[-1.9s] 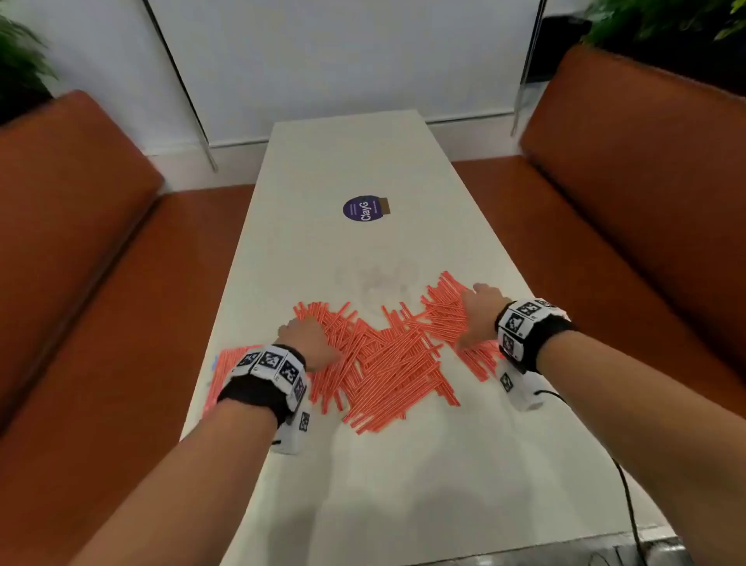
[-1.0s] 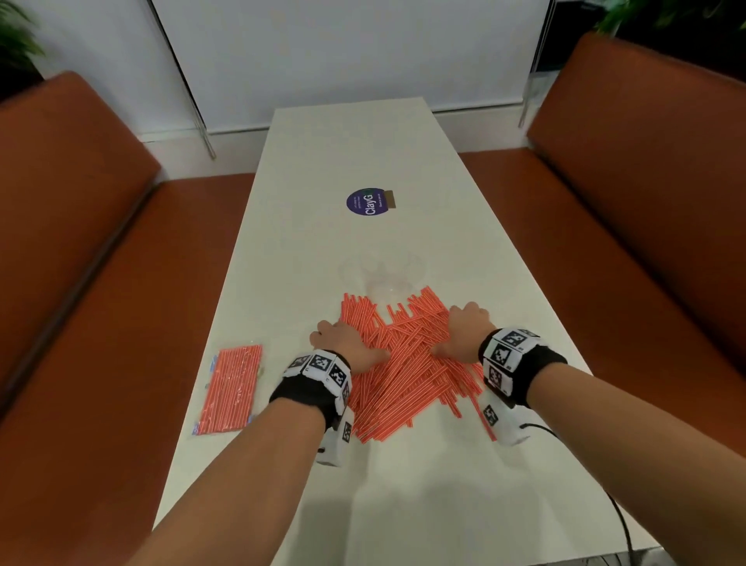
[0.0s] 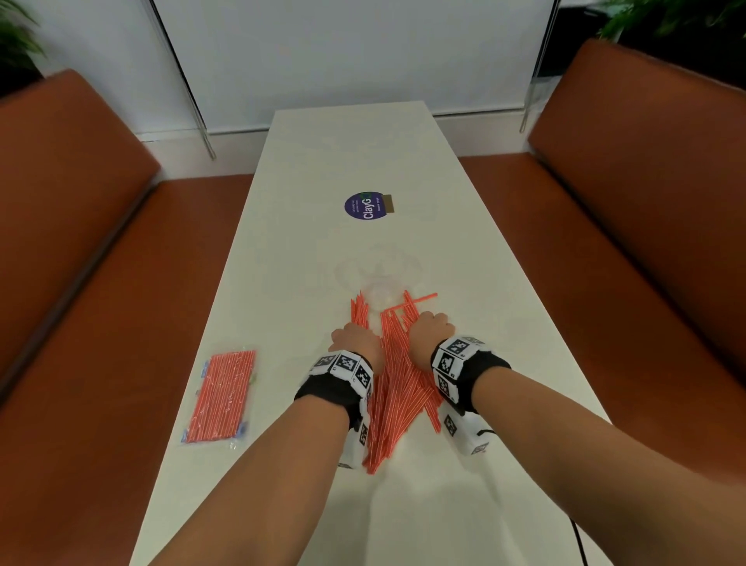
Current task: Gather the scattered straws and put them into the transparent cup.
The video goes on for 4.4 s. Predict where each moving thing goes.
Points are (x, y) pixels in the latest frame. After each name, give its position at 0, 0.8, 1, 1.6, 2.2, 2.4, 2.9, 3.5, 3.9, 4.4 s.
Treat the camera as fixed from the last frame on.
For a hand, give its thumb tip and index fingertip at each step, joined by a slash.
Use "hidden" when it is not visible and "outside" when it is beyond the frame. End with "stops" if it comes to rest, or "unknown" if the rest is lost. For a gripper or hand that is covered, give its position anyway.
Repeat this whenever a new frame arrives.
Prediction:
handful of orange straws: hidden (336, 301) (332, 293) (311, 239) (304, 220) (302, 221) (320, 206) (310, 156) (312, 153) (345, 172)
handful of orange straws: hidden (427, 302) (421, 258) (388, 126) (360, 165) (364, 186) (378, 204) (393, 209) stops
left hand: (364, 352)/(348, 338) (342, 326)/(338, 322) (340, 314)/(339, 306) (329, 236)/(321, 242) (323, 218)/(310, 227) (321, 217)/(304, 227) (341, 200)/(330, 211) (333, 136)/(320, 151) (337, 128)/(319, 139) (369, 167)/(353, 167)
right hand: (423, 344)/(425, 330) (426, 302)/(428, 308) (421, 259)/(419, 265) (406, 147)/(404, 147) (375, 193)/(377, 193) (380, 214)/(386, 204) (384, 213)/(391, 207) (367, 281)/(396, 205) (368, 295)/(372, 235) (369, 294)/(382, 265)

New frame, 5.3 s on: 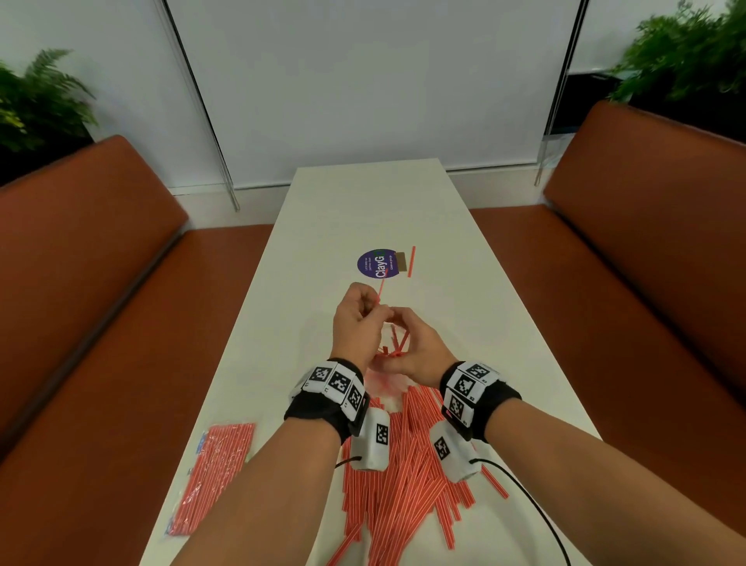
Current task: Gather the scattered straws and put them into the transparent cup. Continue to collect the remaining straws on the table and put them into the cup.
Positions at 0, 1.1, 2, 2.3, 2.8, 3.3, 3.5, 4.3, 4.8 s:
loose orange straws: (406, 473) (406, 473) (406, 473) (406, 473) (406, 473) (406, 473) (406, 473) (400, 435) (413, 466)
left hand: (382, 311)/(380, 305) (394, 395)/(357, 345) (371, 330)/(368, 328) (375, 337)/(362, 327) (366, 345)/(364, 338) (346, 376)/(325, 347) (328, 373)/(310, 351) (380, 442)/(344, 391) (400, 494)/(378, 406)
right hand: (371, 364)/(382, 315) (351, 327)/(368, 311) (370, 358)/(362, 295) (376, 328)/(362, 272) (370, 340)/(378, 308) (427, 308)/(421, 295) (418, 294)/(413, 284) (429, 329)/(409, 333) (436, 409)/(425, 394)

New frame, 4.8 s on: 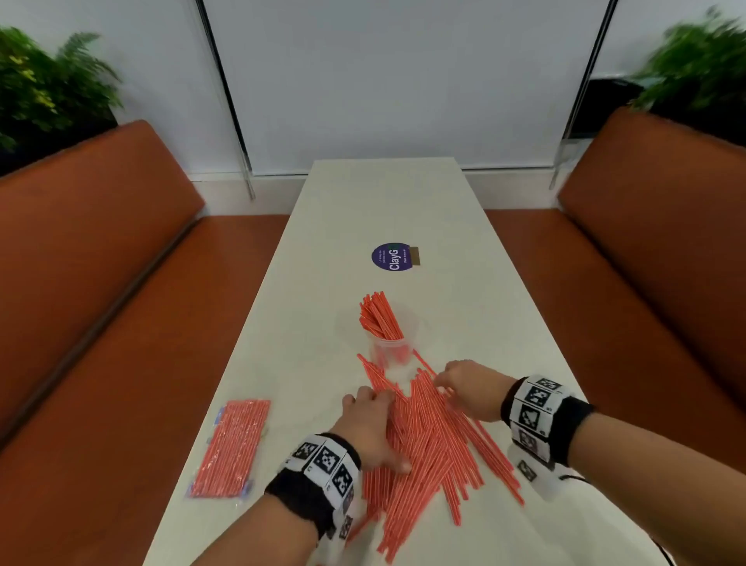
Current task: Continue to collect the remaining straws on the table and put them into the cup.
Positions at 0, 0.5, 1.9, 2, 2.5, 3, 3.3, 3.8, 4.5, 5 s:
loose orange straws: (424, 446) (416, 461) (422, 447) (420, 447) (425, 460) (424, 452) (423, 453) (412, 425) (414, 435) (414, 435)
handful of orange straws: hidden hidden hidden hidden hidden hidden hidden hidden (463, 341) (431, 232)
handful of orange straws: hidden hidden hidden hidden hidden hidden hidden hidden (376, 395) (335, 360)
left hand: (410, 473)/(390, 390) (350, 510)/(366, 422) (407, 474)/(386, 417) (392, 460)/(379, 417) (401, 423)/(374, 398) (400, 430)/(372, 407) (399, 416)/(383, 417) (393, 426)/(381, 401) (372, 420)/(360, 402) (345, 386)/(339, 375)
right hand: (446, 397)/(436, 382) (478, 473)/(462, 414) (456, 394)/(448, 386) (470, 397)/(463, 393) (464, 422)/(472, 395) (494, 406)/(494, 419) (429, 392)/(452, 413) (429, 418)/(436, 404) (454, 352)/(454, 350) (419, 235)/(422, 239)

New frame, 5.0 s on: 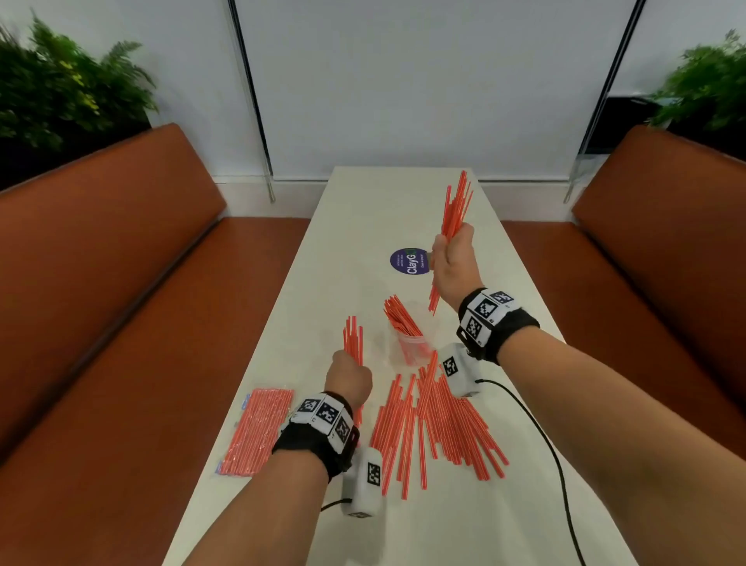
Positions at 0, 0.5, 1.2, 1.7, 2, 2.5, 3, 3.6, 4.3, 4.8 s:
handful of orange straws: (450, 233) (423, 265) (410, 317) hidden hidden hidden hidden hidden hidden hidden
handful of orange straws: (353, 352) (344, 300) (359, 291) (378, 262) (397, 280) (402, 286) (410, 304) hidden hidden hidden
left hand: (363, 377)/(356, 367) (351, 303)/(356, 291) (365, 291)/(365, 274) (382, 260)/(376, 242) (407, 285)/(404, 267) (418, 298)/(408, 274) (404, 271)/(402, 257) (389, 326)/(345, 278) (423, 348)/(392, 315) (427, 348)/(393, 311)
right hand: (438, 236)/(442, 240) (418, 267)/(420, 261) (408, 346)/(426, 282) (383, 344)/(434, 281) (390, 338)/(424, 297) (387, 334)/(422, 292) (385, 340)/(417, 286) (393, 287)/(412, 279) (397, 307)/(413, 274) (385, 297)/(382, 274)

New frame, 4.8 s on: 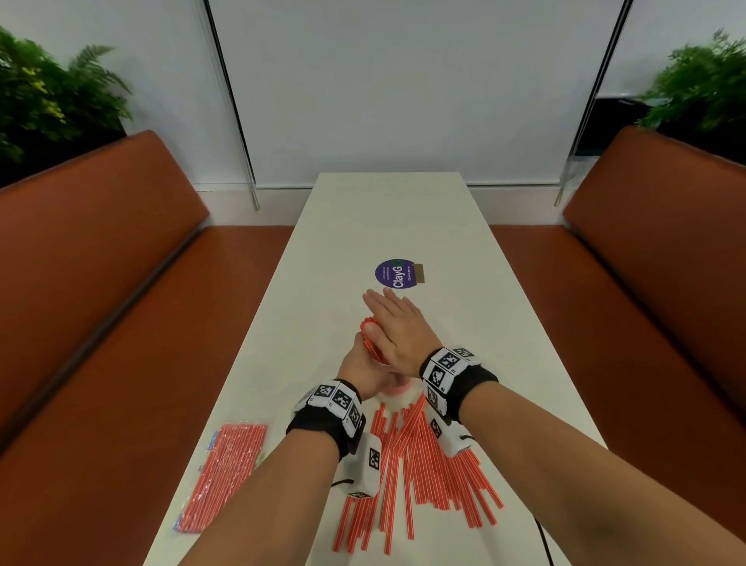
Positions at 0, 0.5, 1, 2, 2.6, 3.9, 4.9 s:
loose orange straws: (414, 469) (414, 469) (416, 487) (417, 519) (420, 450) (415, 299) (402, 372)
left hand: (416, 379)/(379, 334) (408, 378)/(373, 340) (391, 518)/(351, 440) (389, 481)/(398, 490) (367, 456)/(376, 451) (424, 377)/(387, 333) (429, 403)/(406, 348)
right hand: (367, 324)/(366, 297) (372, 327)/(370, 297) (418, 411)/(411, 395) (418, 468)/(434, 452) (439, 459)/(445, 446) (409, 301)/(414, 290) (377, 326)/(381, 327)

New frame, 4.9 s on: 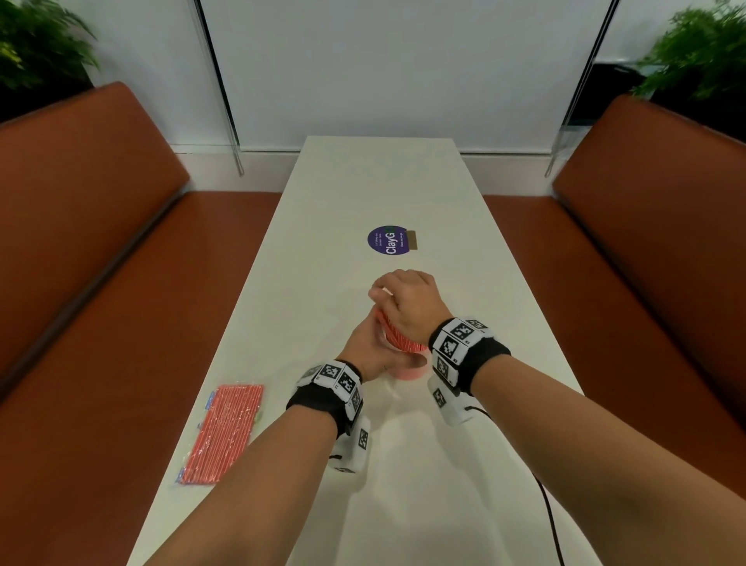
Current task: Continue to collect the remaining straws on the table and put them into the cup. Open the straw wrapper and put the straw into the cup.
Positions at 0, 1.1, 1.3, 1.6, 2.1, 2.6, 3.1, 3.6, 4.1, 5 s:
loose orange straws: (400, 330) (391, 320) (388, 319) (396, 314) (410, 307) stops
wrapped packet of orange straws: (223, 433) (223, 433) (223, 433) (223, 433) (237, 426) (238, 442) (304, 388) (371, 353) (391, 344) (399, 345)
left hand: (424, 361)/(402, 310) (416, 349)/(395, 311) (420, 348)/(394, 304) (394, 369)/(357, 315) (223, 418)/(194, 412) (233, 449)/(212, 438) (301, 408)/(317, 401) (397, 362)/(397, 344) (404, 364)/(412, 348) (432, 349)/(429, 334)
right hand: (374, 287)/(378, 289) (380, 295)/(382, 294) (376, 301)/(376, 272) (353, 294)/(362, 270) (275, 430)/(282, 420) (258, 454)/(250, 438) (281, 454)/(279, 429) (359, 423)/(352, 369) (374, 421)/(363, 373) (393, 413)/(373, 389)

